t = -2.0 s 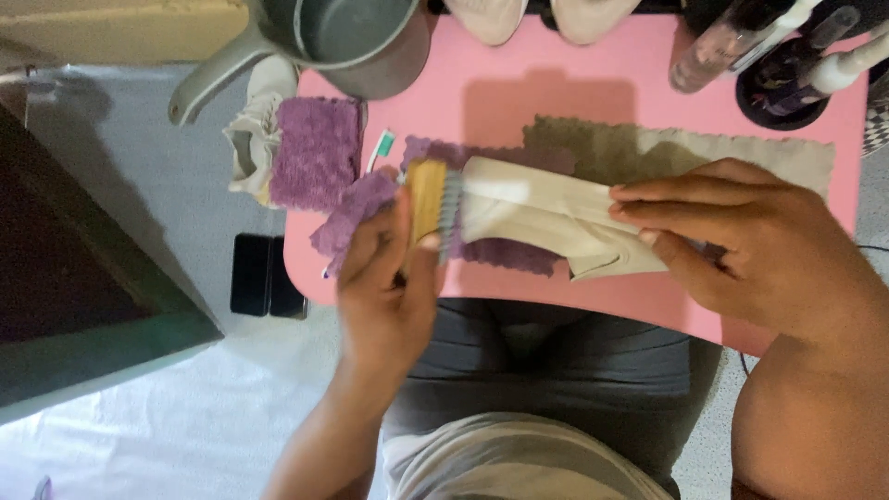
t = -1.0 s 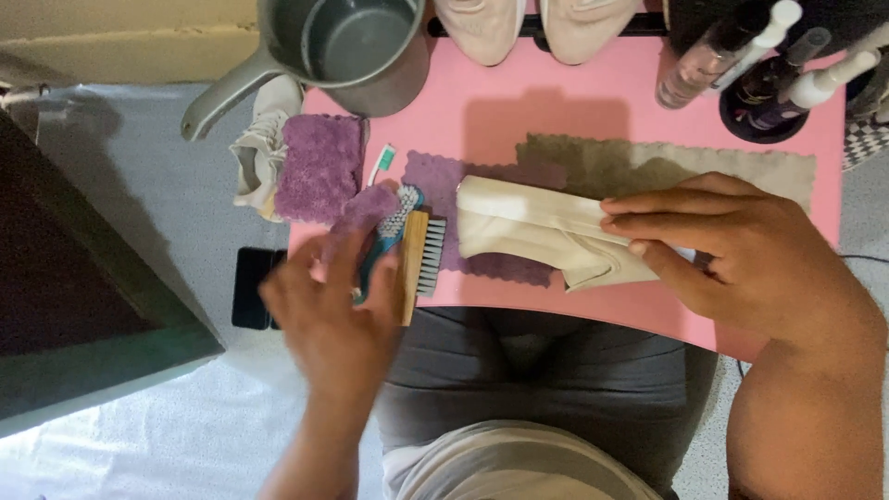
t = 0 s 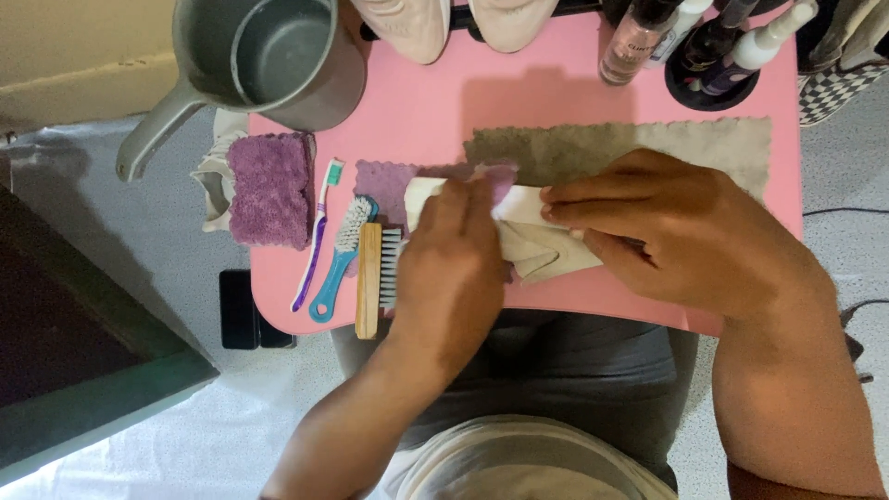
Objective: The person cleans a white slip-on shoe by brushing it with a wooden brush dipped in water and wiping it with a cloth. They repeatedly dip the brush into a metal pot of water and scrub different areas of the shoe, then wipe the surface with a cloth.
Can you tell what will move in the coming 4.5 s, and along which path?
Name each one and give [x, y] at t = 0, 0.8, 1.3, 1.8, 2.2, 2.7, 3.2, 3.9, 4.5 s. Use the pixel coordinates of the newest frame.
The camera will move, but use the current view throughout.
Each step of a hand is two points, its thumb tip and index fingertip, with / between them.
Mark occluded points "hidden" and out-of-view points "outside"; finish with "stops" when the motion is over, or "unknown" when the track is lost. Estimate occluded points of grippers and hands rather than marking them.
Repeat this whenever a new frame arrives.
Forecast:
small purple and grey wiping cloth: [489, 187] [443, 233] [409, 273] [431, 289] [453, 211] [421, 198] [458, 230] [458, 213] [448, 288]
left hand: [483, 240]/[498, 170] [409, 263]/[429, 227] [385, 290]/[391, 265] [403, 303]/[425, 279] [439, 253]/[474, 215] [407, 236]/[400, 188] [432, 268]/[461, 212] [438, 234]/[463, 205] [422, 301]/[440, 272]
right hand: [570, 221]/[550, 207] [577, 222]/[553, 216] [579, 222]/[547, 217] stops

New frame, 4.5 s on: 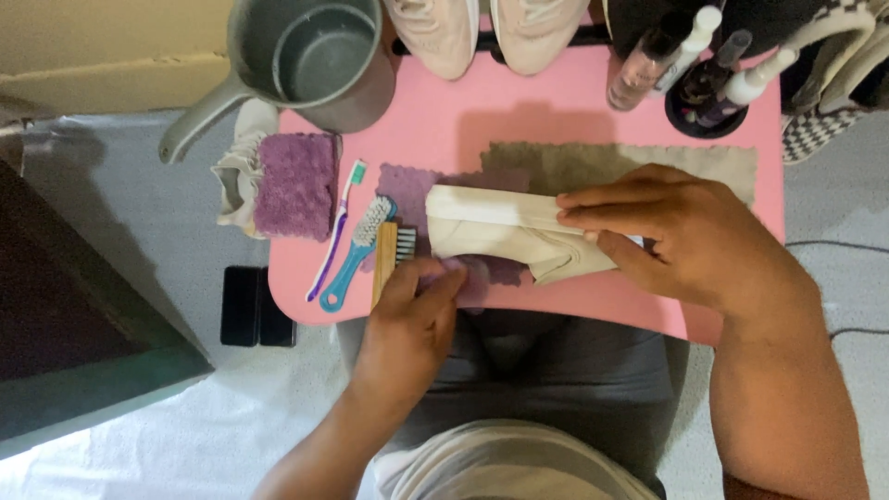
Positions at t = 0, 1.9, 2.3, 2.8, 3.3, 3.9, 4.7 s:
white slip-on shoe: [545, 232] [531, 236] [530, 235] [535, 236] [545, 234] [540, 276] [571, 237]
small purple and grey wiping cloth: [461, 281] [337, 209] stops
left hand: [440, 287]/[460, 260] outside [401, 393]/[449, 397] [479, 299]/[506, 272] [481, 271]/[483, 271] [530, 201]/[542, 247] [379, 244]/[383, 213]
right hand: [595, 226]/[563, 213] [584, 230]/[564, 223] [582, 226]/[562, 220] [589, 231]/[567, 219] [600, 256]/[610, 212] [610, 303]/[644, 224] [708, 267]/[686, 217]

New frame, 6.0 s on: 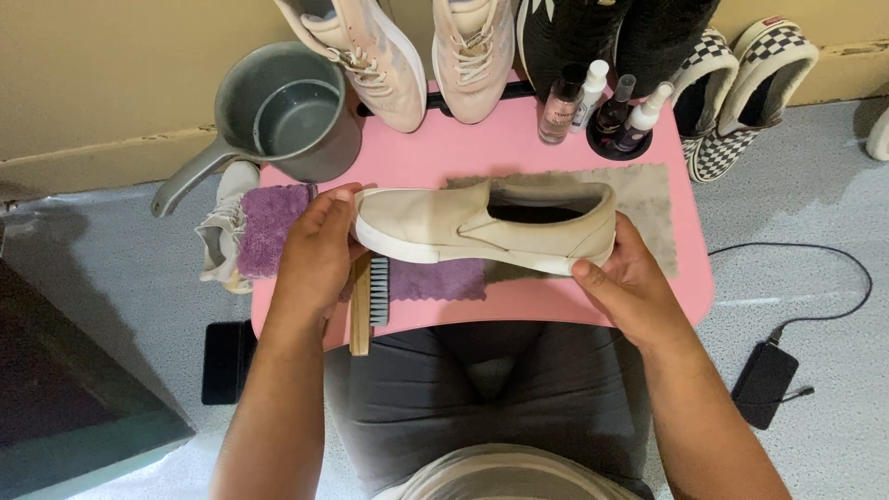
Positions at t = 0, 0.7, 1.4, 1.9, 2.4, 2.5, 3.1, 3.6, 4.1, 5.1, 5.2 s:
small purple and grey wiping cloth: [314, 247] [314, 247] [314, 247] [314, 247] [267, 235] [256, 230] [286, 234] [270, 236] [202, 200] [278, 230] [277, 249]
left hand: [346, 191]/[364, 183] [369, 190]/[372, 204] [290, 247]/[285, 234] [313, 312]/[304, 316] [228, 226]/[245, 236] [217, 220]/[228, 224] [283, 230]/[273, 220] [247, 221]/[258, 223] [155, 189]/[154, 167] [301, 257]/[306, 246] [264, 231]/[264, 220]
right hand: [576, 258]/[585, 206] [578, 229]/[603, 220] [561, 255]/[584, 219] [565, 258]/[585, 228] stops

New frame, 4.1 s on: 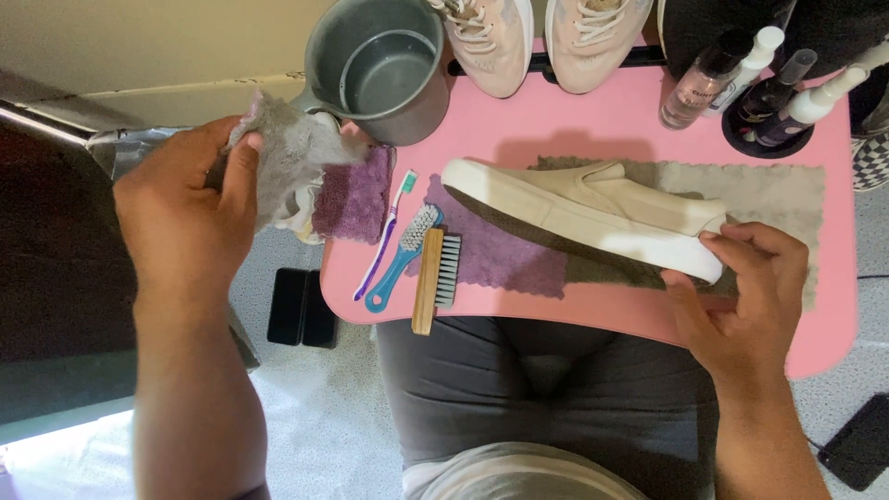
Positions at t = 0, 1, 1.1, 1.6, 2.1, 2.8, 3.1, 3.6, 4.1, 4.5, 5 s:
white slip-on shoe: [583, 217] [583, 218] [583, 218] [582, 214] [583, 215] [577, 226] [578, 225] [579, 223] [585, 223] [583, 229] [550, 247]
wooden scrub brush: [435, 279] [435, 279] [435, 279] [435, 279] [435, 272] [340, 61] [362, 54] [375, 65] [367, 60] [348, 59] [305, 83]
small purple and grey wiping cloth: [289, 157] [356, 194] [352, 212] [364, 184] [350, 202] stops
left hand: [246, 141]/[247, 118] [375, 226]/[381, 214] [342, 194]/[343, 181] [374, 219]/[349, 177] [439, 291]/[422, 270] [340, 74]/[322, 48] [362, 70]/[349, 41] [372, 74]/[359, 54] [365, 73]/[355, 47] [348, 69]/[335, 48] [298, 95]/[288, 79]
right hand: [675, 270]/[703, 239] [673, 273]/[704, 243] [672, 275]/[705, 243] [673, 272]/[707, 240] [668, 274]/[691, 255] [661, 285]/[691, 269] [660, 284]/[692, 269] [664, 288]/[692, 267] [657, 286]/[712, 249] [651, 292]/[713, 259] [613, 317]/[666, 289]

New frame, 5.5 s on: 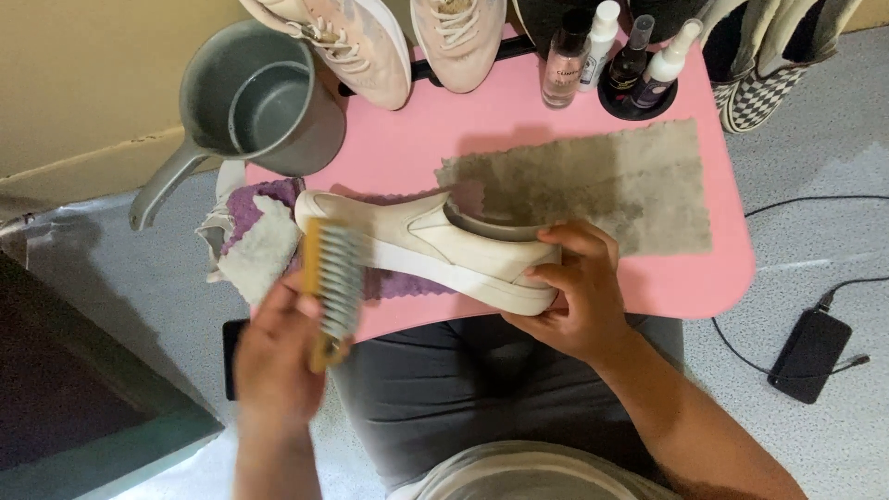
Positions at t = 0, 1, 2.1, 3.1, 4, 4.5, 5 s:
wooden scrub brush: [329, 289] [394, 262] [476, 286] [485, 291] [405, 267] [459, 288] [453, 283]
left hand: [321, 307]/[325, 277] [408, 287]/[375, 246] [480, 319]/[472, 275] [487, 322]/[483, 279] [408, 291]/[388, 248] [460, 327]/[452, 286] [455, 314]/[444, 269]
right hand: [500, 302]/[534, 274] [495, 310]/[539, 274] [499, 318]/[548, 268] [507, 320]/[561, 259] stops

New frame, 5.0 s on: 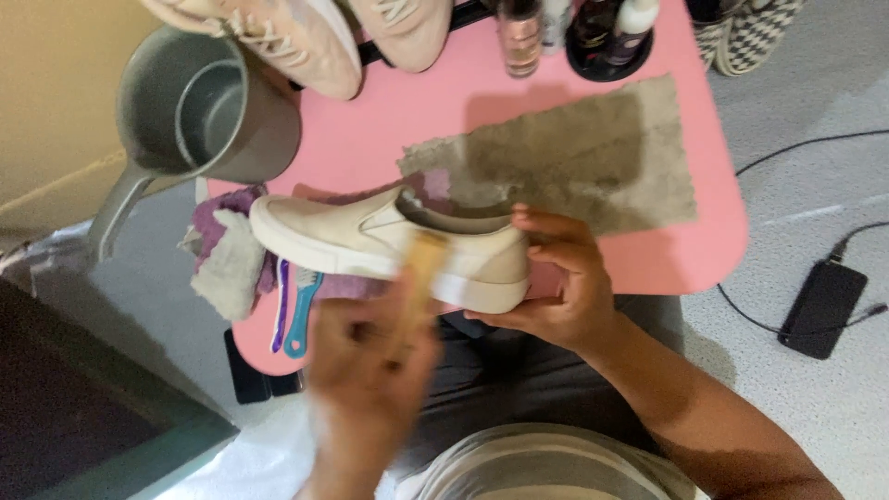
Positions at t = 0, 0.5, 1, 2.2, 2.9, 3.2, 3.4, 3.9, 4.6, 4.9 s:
wooden scrub brush: [415, 289] [437, 290] [433, 284] [346, 274] [500, 277] [397, 286] [477, 300] [360, 282] [415, 290] [443, 288]
left hand: [421, 320]/[400, 277] [426, 325]/[429, 277] [420, 325]/[419, 267] [352, 304]/[321, 262] [493, 325]/[493, 272] [400, 319]/[378, 272] [472, 338]/[472, 297] [362, 309]/[342, 270] [410, 329]/[399, 285] [448, 323]/[434, 281]
right hand: [474, 323]/[531, 252] [479, 325]/[540, 249] [481, 324]/[554, 244] [475, 323]/[547, 247] [493, 309]/[520, 251] [480, 325]/[546, 246] [491, 321]/[549, 242] [476, 324]/[551, 249] stops

